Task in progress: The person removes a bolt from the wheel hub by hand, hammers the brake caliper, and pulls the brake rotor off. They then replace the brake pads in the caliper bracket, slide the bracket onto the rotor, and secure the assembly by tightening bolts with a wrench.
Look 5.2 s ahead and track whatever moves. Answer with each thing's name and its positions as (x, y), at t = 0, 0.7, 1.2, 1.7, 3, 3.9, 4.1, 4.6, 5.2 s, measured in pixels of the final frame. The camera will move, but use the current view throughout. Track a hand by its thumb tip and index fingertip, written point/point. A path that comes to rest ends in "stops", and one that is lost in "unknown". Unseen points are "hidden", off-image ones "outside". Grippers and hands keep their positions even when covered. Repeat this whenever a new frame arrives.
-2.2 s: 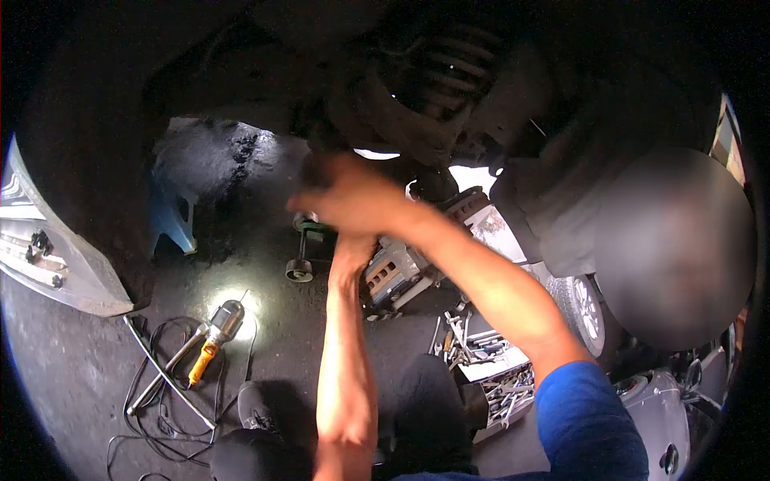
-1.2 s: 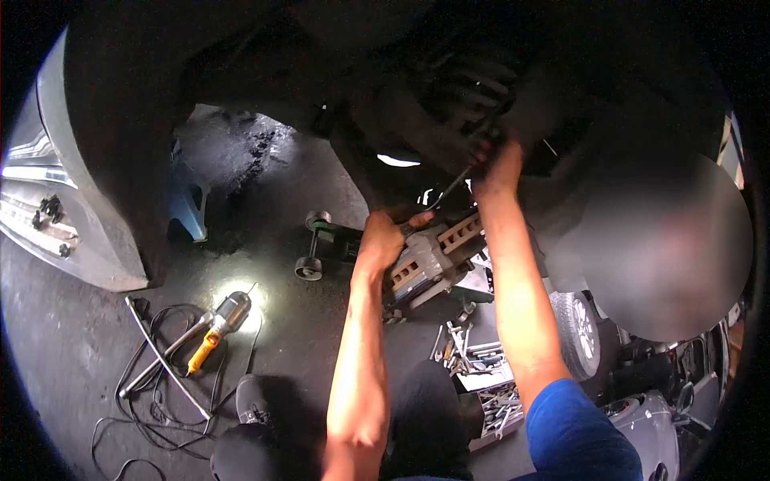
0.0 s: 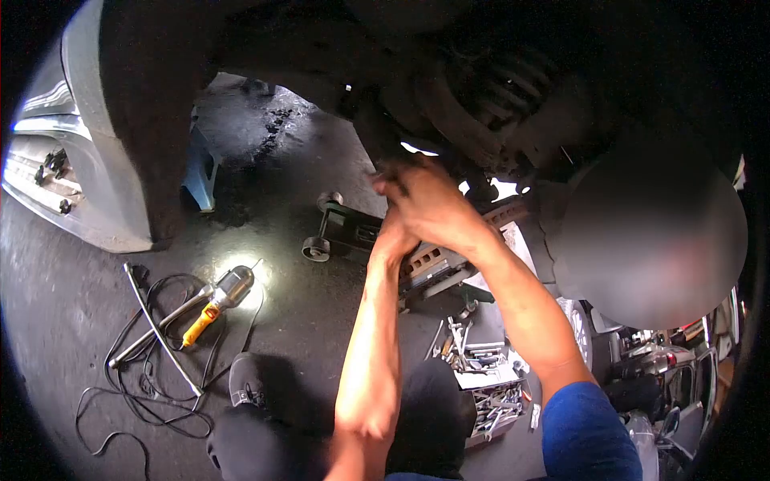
left hand: (437, 203)/(431, 191) (453, 201)/(447, 198) (454, 203)/(446, 197) (451, 204)/(441, 196) (444, 209)/(440, 200) (453, 210)/(445, 201) (439, 209)/(437, 198) (420, 218)/(416, 207) (426, 208)/(425, 198)
right hand: (397, 175)/(399, 162) (482, 136)/(477, 140) (469, 146)/(464, 143) (476, 140)/(471, 141) (444, 166)/(447, 157) (494, 172)/(498, 155) (405, 179)/(408, 174) (394, 192)/(392, 191) (399, 181)/(399, 179)

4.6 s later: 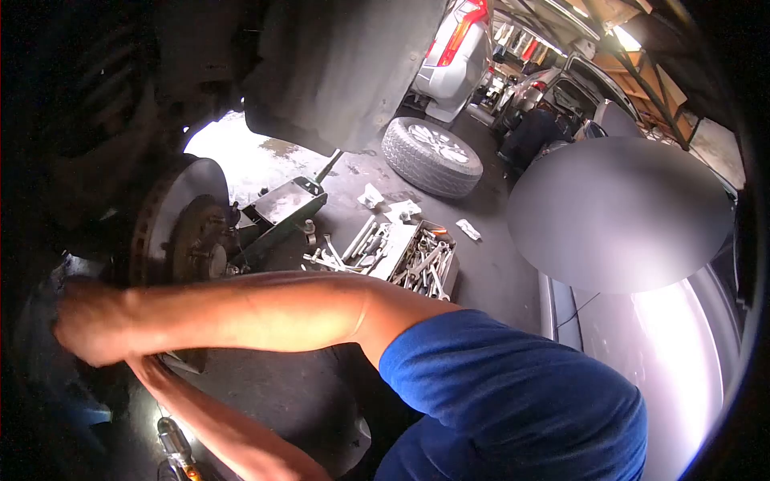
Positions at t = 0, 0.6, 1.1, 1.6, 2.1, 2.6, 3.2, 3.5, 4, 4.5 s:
long silver combination wrench: hidden hidden hidden hidden (110, 210) (78, 352) (73, 331) (120, 205) (127, 198) (121, 216)
left hand: (129, 301)/(126, 287) (121, 291)/(120, 277) (125, 311)/(120, 292) (115, 283)/(113, 272) (111, 279)/(114, 271) (113, 286)/(114, 273) (116, 291)/(116, 273) (117, 287)/(120, 271) stops
right hand: (86, 335)/(89, 331) (86, 312)/(87, 306) (85, 336)/(92, 335) (70, 314)/(66, 302) (104, 155)/(114, 166) (79, 358)/(66, 324) (77, 336)/(66, 316) (104, 154)/(120, 144) (120, 145)/(129, 130) (106, 184)/(116, 168)

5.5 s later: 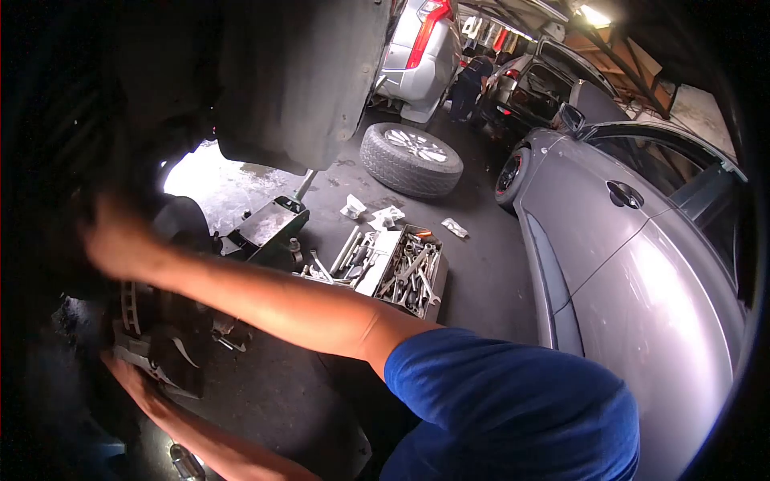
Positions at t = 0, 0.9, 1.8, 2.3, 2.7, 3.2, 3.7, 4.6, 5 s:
long silver combination wrench: hidden (64, 335) (69, 378) (83, 293) (100, 417) (105, 256) (68, 378) (98, 264) (64, 372)
right hand: (81, 236)/(88, 229) (40, 309)/(44, 308) (67, 383)/(75, 373) (52, 219)/(59, 233) (107, 436)/(101, 423) (85, 165)/(82, 179) (55, 371)/(61, 367) (71, 174)/(70, 188) (52, 370)/(58, 361)

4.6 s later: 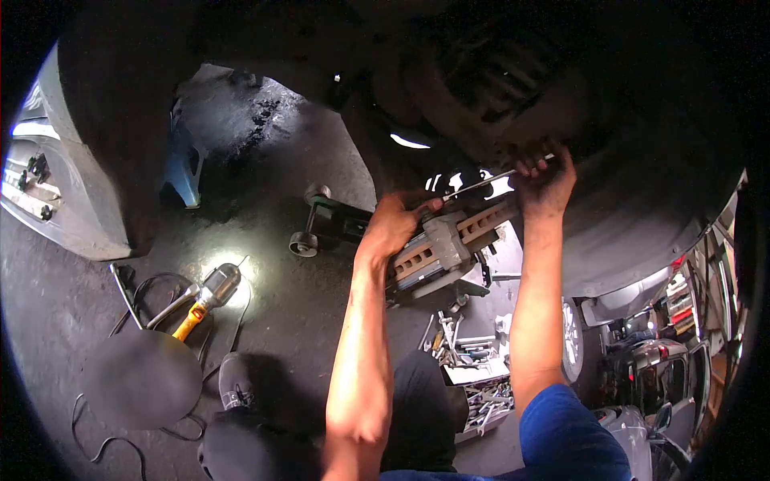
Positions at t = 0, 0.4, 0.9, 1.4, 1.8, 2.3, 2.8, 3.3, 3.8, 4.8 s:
long silver combination wrench: (493, 179) (458, 180) (431, 202) (491, 176) (482, 178) (424, 194) (440, 187) (493, 181) (491, 181) (481, 186)
left hand: (441, 205)/(437, 203) (433, 199)/(430, 192) (422, 192)/(418, 182) (439, 203)/(436, 197) (441, 202)/(437, 199) (429, 202)/(426, 194) (438, 208)/(432, 206) (439, 204)/(435, 200) (440, 205)/(433, 202) (437, 199)/(433, 198)
right hand: (559, 140)/(548, 140) (463, 164)/(455, 166) (403, 193)/(402, 191) (552, 134)/(537, 126) (542, 137)/(527, 129) (382, 193)/(400, 185) (424, 168)/(425, 158) (552, 146)/(538, 137) (550, 135)/(543, 146) (525, 148)/(516, 172)

